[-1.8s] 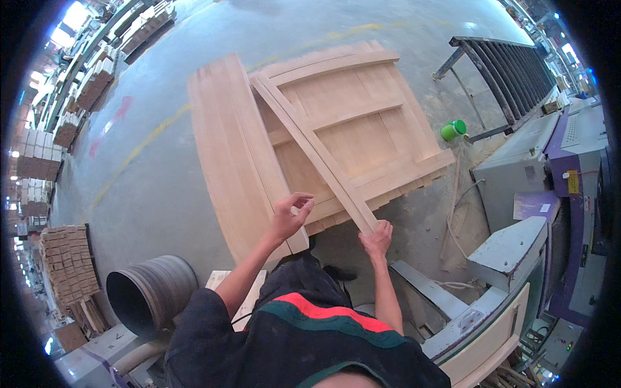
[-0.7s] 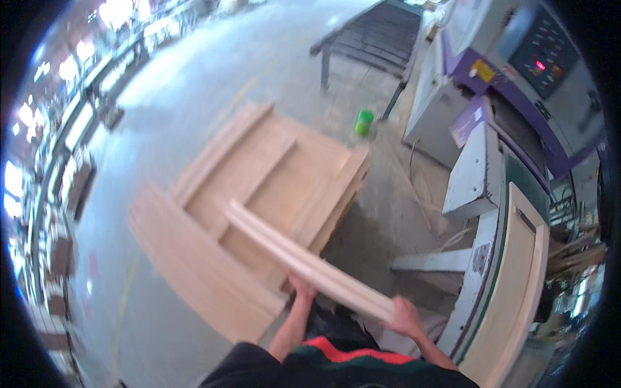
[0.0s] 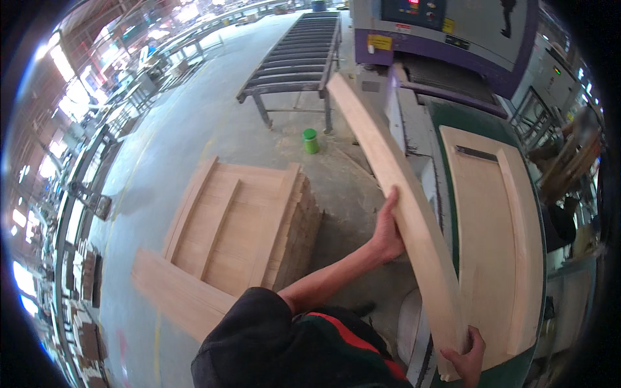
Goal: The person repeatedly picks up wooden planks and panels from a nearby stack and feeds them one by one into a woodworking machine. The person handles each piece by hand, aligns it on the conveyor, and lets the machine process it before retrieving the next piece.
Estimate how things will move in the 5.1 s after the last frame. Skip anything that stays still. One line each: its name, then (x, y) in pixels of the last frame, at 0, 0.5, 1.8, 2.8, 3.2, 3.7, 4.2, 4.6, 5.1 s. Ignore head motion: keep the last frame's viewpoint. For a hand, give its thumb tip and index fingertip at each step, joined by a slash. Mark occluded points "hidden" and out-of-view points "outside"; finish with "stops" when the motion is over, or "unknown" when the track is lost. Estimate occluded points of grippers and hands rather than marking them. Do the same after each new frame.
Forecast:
first bundle of pale wooden planks: (409, 209) (467, 265) (482, 244) (480, 241) (491, 244) (499, 253) (499, 253) (514, 241) (472, 217)
left hand: (394, 190)/(417, 197) (491, 246)/(485, 253) (478, 156)/(487, 140) (480, 162)/(491, 143) (486, 163)/(496, 148) (491, 123)/(495, 140) (509, 144)/(509, 141) (503, 242)/(529, 237) (447, 247)/(456, 231)
right hand: (444, 352)/(462, 331) (473, 379)/(478, 368) (473, 349)/(505, 346) (480, 352)/(502, 358) (492, 343)/(490, 347) (484, 349)/(486, 366) (483, 365)/(486, 378) (502, 332)/(522, 326) (511, 330)/(527, 321)

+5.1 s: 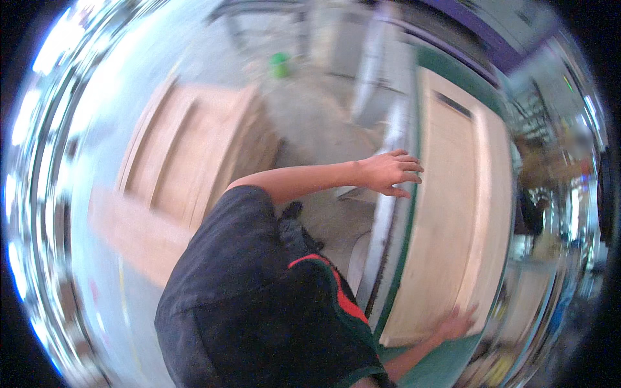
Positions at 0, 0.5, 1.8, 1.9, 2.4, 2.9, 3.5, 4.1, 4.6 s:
second bundle of pale wooden planks: hidden (129, 226) (130, 221) (125, 224) (151, 213) (164, 200) (176, 55) (486, 146) (482, 167)
left hand: (402, 196)/(416, 181) (191, 228)/(188, 225) (164, 237)/(165, 205) (162, 238)/(173, 207) (160, 233)/(175, 206) (168, 224)/(178, 190) (149, 110)/(183, 75) (423, 88)/(443, 89) (458, 163)/(459, 184)
right hand: (461, 305)/(479, 302) (261, 214)/(264, 196) (221, 247)/(225, 232) (229, 252)/(233, 230) (227, 257)/(233, 227) (237, 235)/(259, 187) (220, 213)/(269, 159) (444, 261)/(495, 239) (457, 246)/(489, 234)

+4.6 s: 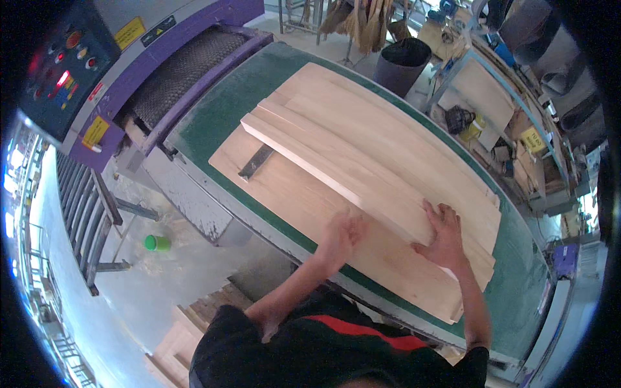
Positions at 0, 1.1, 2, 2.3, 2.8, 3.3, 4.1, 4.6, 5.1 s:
second bundle of pale wooden planks: (361, 186) (383, 197) (386, 189) (380, 194) (368, 192) stops
left hand: (339, 203)/(359, 203) (239, 105)/(262, 110) (347, 203)/(363, 154) (365, 207)/(385, 170) (307, 322)/(291, 315) outside outside outside outside
right hand: (417, 248)/(430, 202) (442, 269)/(456, 266) (470, 304)/(480, 302) (465, 294)/(472, 288) (378, 313)/(372, 303) (292, 384)/(291, 378) (288, 377)/(275, 371) (292, 363)/(282, 351) (346, 334)/(348, 325)

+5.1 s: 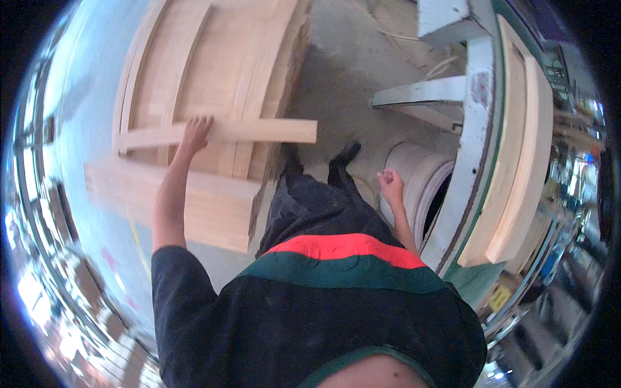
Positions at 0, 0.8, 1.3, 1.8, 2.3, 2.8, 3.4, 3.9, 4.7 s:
third bundle of pale wooden planks: (212, 131) hidden (541, 120) (479, 141) (478, 126) (448, 124) (474, 138) (465, 140) (465, 140)
right hand: (378, 174)/(385, 171) (558, 174)/(559, 107) (529, 199)/(540, 201) (516, 211)/(530, 211) (502, 205)/(519, 216) (482, 244)/(472, 248) (477, 280)/(462, 280) (476, 280)/(465, 283) (477, 284)/(462, 292)

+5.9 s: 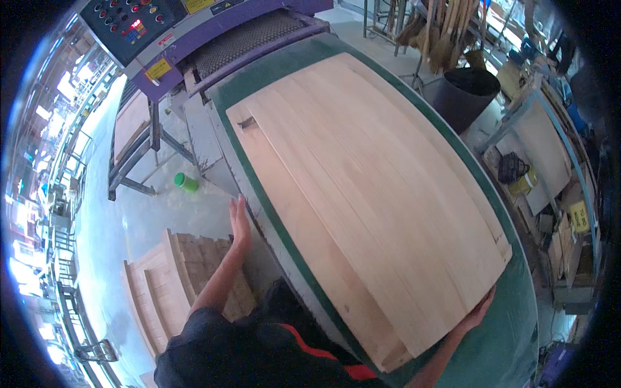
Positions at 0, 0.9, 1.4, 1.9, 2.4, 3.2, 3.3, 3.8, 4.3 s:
first bundle of pale wooden planks: (408, 170) (361, 136) (337, 100) (332, 90) (324, 78) (312, 62) (309, 61) stops
second bundle of pale wooden planks: (376, 194) (330, 157) (312, 119) (308, 104) (302, 92) (292, 76) (289, 76) (290, 72) (288, 69)
third bundle of pale wooden planks: (338, 221) (294, 179) (282, 136) (281, 119) (277, 107) (270, 91) (268, 91) (269, 84) (268, 80)
side-by-side set of pale wooden planks: (433, 151) (386, 117) (357, 84) (351, 75) (342, 64) (329, 49) (326, 49) (325, 49) (321, 52)
plywood carrier board with end stops: (371, 196) (332, 160) (315, 126) (309, 113) (304, 100) (295, 85) (293, 85) (294, 81) (292, 79)
left hand: (240, 195)/(230, 196) (261, 199)/(238, 193) (266, 200)/(240, 196) (269, 201)/(240, 196) (286, 207)/(244, 190) (281, 197)/(253, 181) (282, 198)/(254, 181) (284, 202)/(262, 184) (279, 205)/(266, 191)
right hand: (487, 296)/(491, 283) (444, 233)/(446, 221) (405, 174)/(405, 164) (393, 151)/(401, 147) (376, 131)/(379, 137) (353, 122)/(373, 121) (351, 120)/(372, 119) (346, 110)/(365, 109) (336, 102)/(353, 100)

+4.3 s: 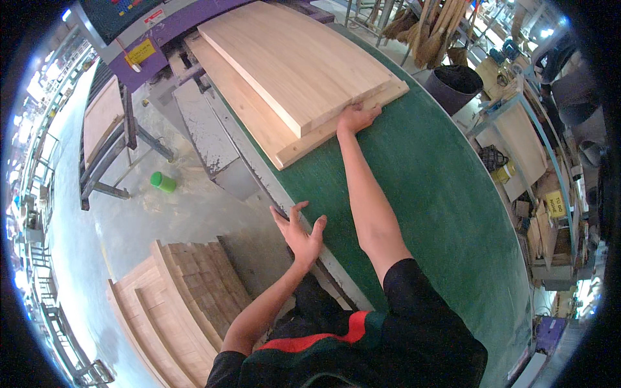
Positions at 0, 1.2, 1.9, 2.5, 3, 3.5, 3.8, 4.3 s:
first bundle of pale wooden planks: (303, 55) (271, 42) (271, 38) (260, 35) (259, 32) (256, 31) (253, 30) (244, 28)
second bundle of pale wooden planks: (284, 64) (255, 53) (255, 47) (245, 45) (245, 41) (242, 39) (240, 38) (231, 36)
third bundle of pale wooden planks: (264, 75) (244, 65) (243, 58) (236, 55) (234, 50) (231, 48) (232, 47) (222, 45)
side-by-side set of pale wooden planks: (321, 48) (287, 32) (287, 28) (275, 27) (275, 25) (271, 24) (268, 23) (258, 20)
plywood carrier board with end stops: (286, 75) (260, 63) (257, 57) (248, 53) (248, 48) (245, 46) (243, 45) (235, 42)
left hand: (322, 218)/(303, 203) (316, 220)/(304, 213) (316, 221)/(305, 215) (317, 223)/(305, 216) stops
right hand: (361, 104)/(378, 103) (342, 83)/(358, 82) (328, 71)/(346, 71) (316, 61)/(333, 62) (307, 57)/(325, 57) (301, 53)/(317, 52) (298, 50)/(314, 49) (279, 50)/(293, 52)

